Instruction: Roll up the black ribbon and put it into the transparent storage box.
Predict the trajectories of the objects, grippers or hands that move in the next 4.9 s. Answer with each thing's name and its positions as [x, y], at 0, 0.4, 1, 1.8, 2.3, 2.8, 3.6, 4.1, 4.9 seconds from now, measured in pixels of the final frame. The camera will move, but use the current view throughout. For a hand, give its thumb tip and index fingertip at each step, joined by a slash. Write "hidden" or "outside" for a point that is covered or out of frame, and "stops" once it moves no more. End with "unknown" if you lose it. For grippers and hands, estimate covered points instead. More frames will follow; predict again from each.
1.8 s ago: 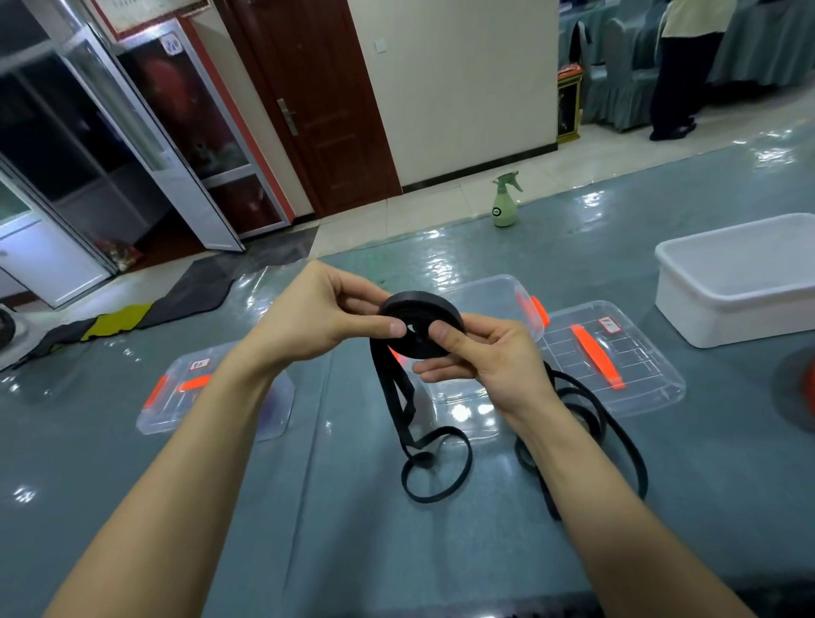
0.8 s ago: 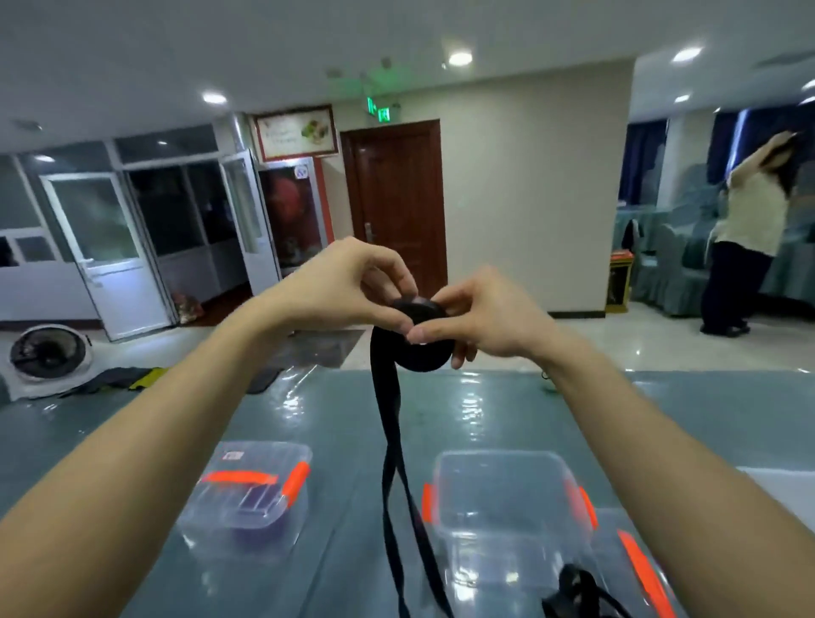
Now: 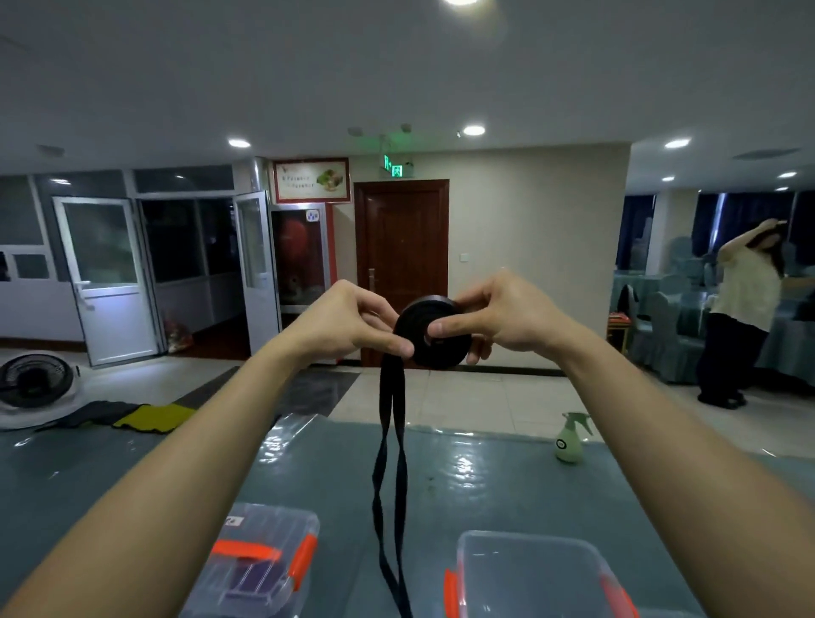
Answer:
narrow black ribbon: [428, 335] [406, 417] [393, 454] [391, 577] [384, 579] [438, 567] [462, 530] [442, 542] [420, 553]
left hand: [412, 347]/[406, 331] [389, 417]/[379, 403] [383, 472]/[378, 451] [379, 583]/[380, 554] [377, 582]/[382, 522] outside [317, 580]/[312, 559] [422, 543]/[424, 516] [407, 552]/[401, 533]
right hand: [431, 327]/[431, 318] [411, 409]/[411, 401] [399, 451]/[401, 439] [385, 573]/[388, 562] outside/[389, 525] [428, 588]/[451, 533] [449, 556]/[472, 498] [448, 571]/[454, 499] [432, 568]/[438, 555]

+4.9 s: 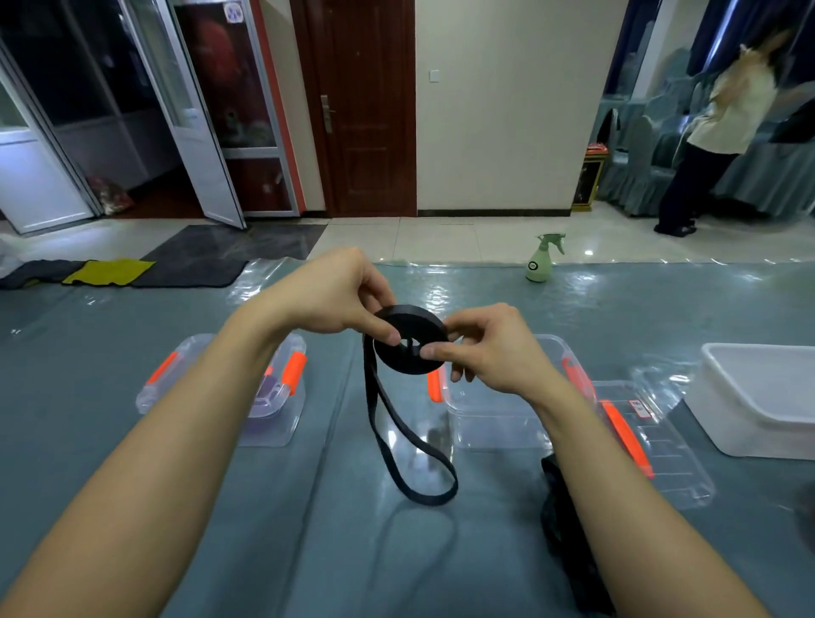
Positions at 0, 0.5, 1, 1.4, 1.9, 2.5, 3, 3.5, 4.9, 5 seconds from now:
narrow black ribbon: [410, 340] [406, 321] [391, 354] [409, 330] [403, 348] [401, 352] [410, 351] [436, 364] [489, 356] [485, 359]
left hand: [398, 340]/[390, 325] [384, 322]/[389, 301] [382, 350]/[381, 337] [385, 336]/[391, 313] [387, 353]/[386, 338] [382, 359]/[383, 340] [397, 352]/[393, 333] [417, 367]/[419, 350] [473, 351]/[472, 339] [477, 350]/[477, 339]
right hand: [423, 352]/[428, 341] [417, 326]/[421, 319] [398, 354]/[407, 351] [418, 331]/[421, 322] [407, 352]/[415, 329] [407, 347]/[412, 342] [418, 351]/[423, 345] [449, 365]/[452, 359] [484, 400]/[504, 306] [480, 393]/[496, 320]

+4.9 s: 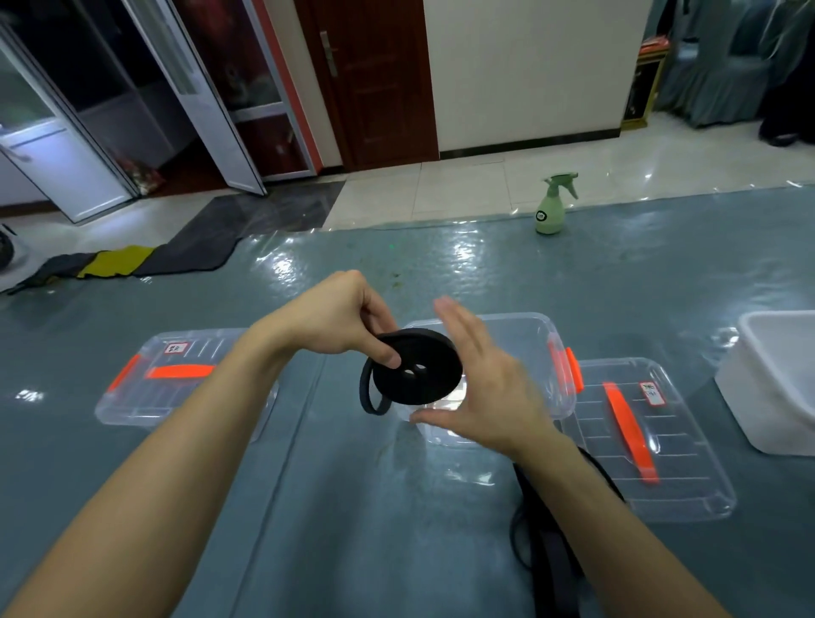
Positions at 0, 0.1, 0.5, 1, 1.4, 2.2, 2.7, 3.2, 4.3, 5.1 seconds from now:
narrow black ribbon: [416, 367] [412, 370] [454, 359] [472, 369] [459, 392] [450, 401] [426, 411] [434, 413] [435, 413] [473, 359]
left hand: [396, 362]/[395, 347] [400, 361]/[400, 347] [351, 400]/[375, 383] [306, 323]/[308, 299] [362, 436]/[362, 392] [428, 394]/[430, 376] [416, 404]/[426, 388] [425, 400]/[431, 380] [429, 403]/[433, 383] [442, 311]/[441, 283]
right hand: [411, 420]/[432, 304] [414, 407]/[420, 323] [449, 381]/[475, 318] [472, 400]/[496, 334] [461, 421]/[474, 351] [429, 458]/[479, 339] [437, 419]/[446, 406] [446, 414]/[453, 401] [447, 422]/[450, 410] [497, 367]/[490, 363]

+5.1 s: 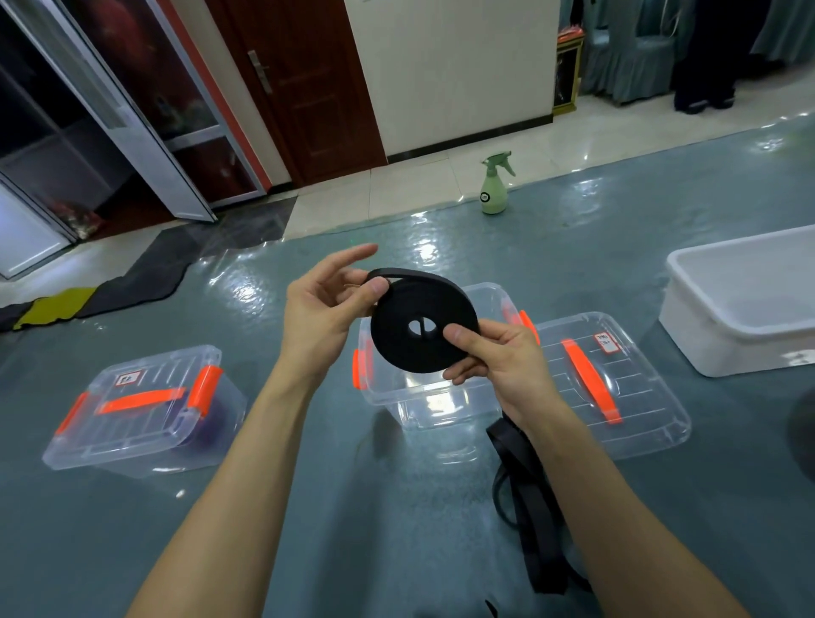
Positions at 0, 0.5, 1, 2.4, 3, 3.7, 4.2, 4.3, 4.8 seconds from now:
narrow black ribbon: [422, 324] [430, 325] [430, 321] [442, 372] [446, 375] [451, 366] stops
wide black ribbon: [532, 499] [532, 499] [532, 499] [532, 499] [532, 499] [532, 499] [546, 489] [544, 491] [535, 491]
left hand: [383, 281]/[378, 254] [396, 303]/[394, 288] [401, 314]/[399, 287] [423, 370]/[420, 373] [426, 370]/[418, 364] [430, 341]/[423, 354] [444, 403]/[432, 364] [442, 414]/[436, 379] [513, 504]/[512, 440]
right hand: [445, 328]/[441, 327] [452, 327]/[445, 330] [449, 324]/[446, 328] [445, 397]/[466, 356] [438, 396]/[459, 370] [560, 343]/[551, 340] [548, 493]/[590, 499] [557, 490]/[574, 494] [517, 458]/[535, 417]

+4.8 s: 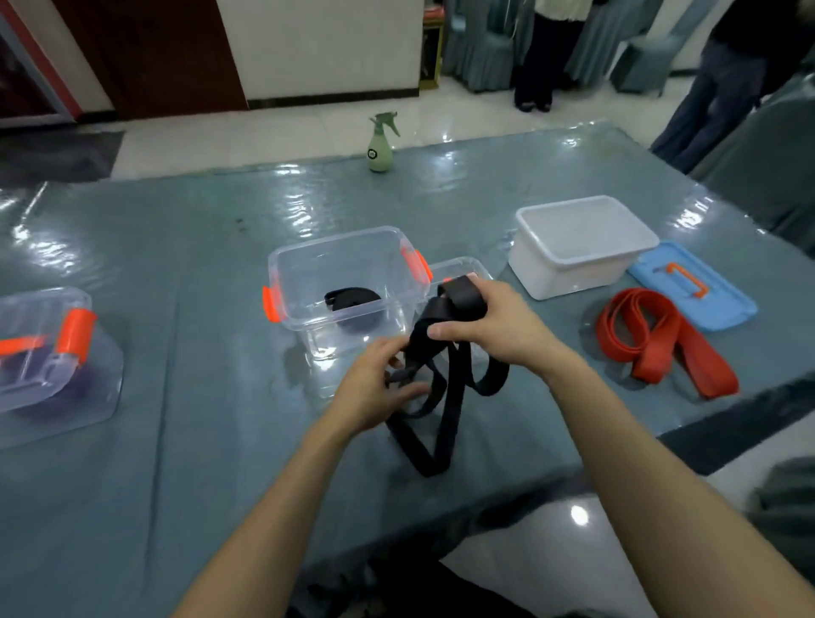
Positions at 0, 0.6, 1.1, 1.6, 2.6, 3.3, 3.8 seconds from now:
wide black ribbon: [443, 363] [381, 371] [440, 326] [384, 245] outside outside [370, 1]
left hand: [423, 385]/[420, 340] [206, 391]/[188, 394] [453, 316]/[446, 311] [412, 230]/[396, 230] outside outside outside
right hand: [433, 338]/[443, 310] [439, 315]/[428, 285] [509, 317]/[493, 278] [423, 248]/[402, 186] outside outside outside

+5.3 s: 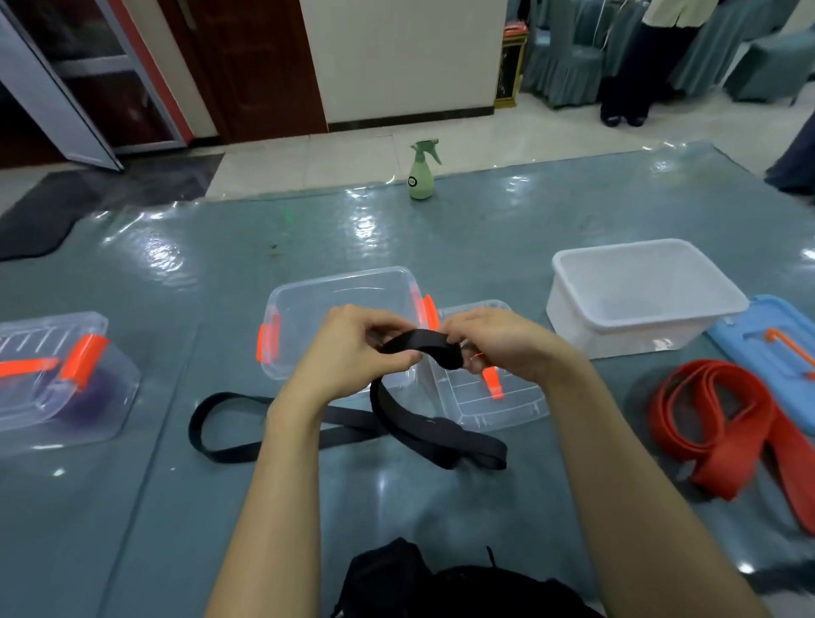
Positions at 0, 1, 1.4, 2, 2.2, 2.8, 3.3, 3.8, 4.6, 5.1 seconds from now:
wide black ribbon: [397, 405] [385, 405] [382, 396] [385, 369] [397, 363] [370, 402] [384, 364] [362, 393] [377, 365] [380, 338]
left hand: [412, 358]/[419, 340] [397, 362]/[397, 339] [391, 353]/[392, 329] [385, 326]/[370, 301] [395, 322]/[380, 301] [383, 366]/[362, 332] [385, 323]/[370, 280] [381, 372]/[364, 319] [379, 358]/[359, 307] [384, 328]/[374, 283]
right hand: [457, 343]/[443, 354] [402, 370]/[408, 345] [410, 355]/[417, 335] [412, 325]/[419, 304] [420, 324]/[423, 301] [390, 375]/[398, 347] [402, 320]/[400, 298] [380, 376]/[375, 343] [382, 353]/[379, 304] [404, 301]/[400, 283]

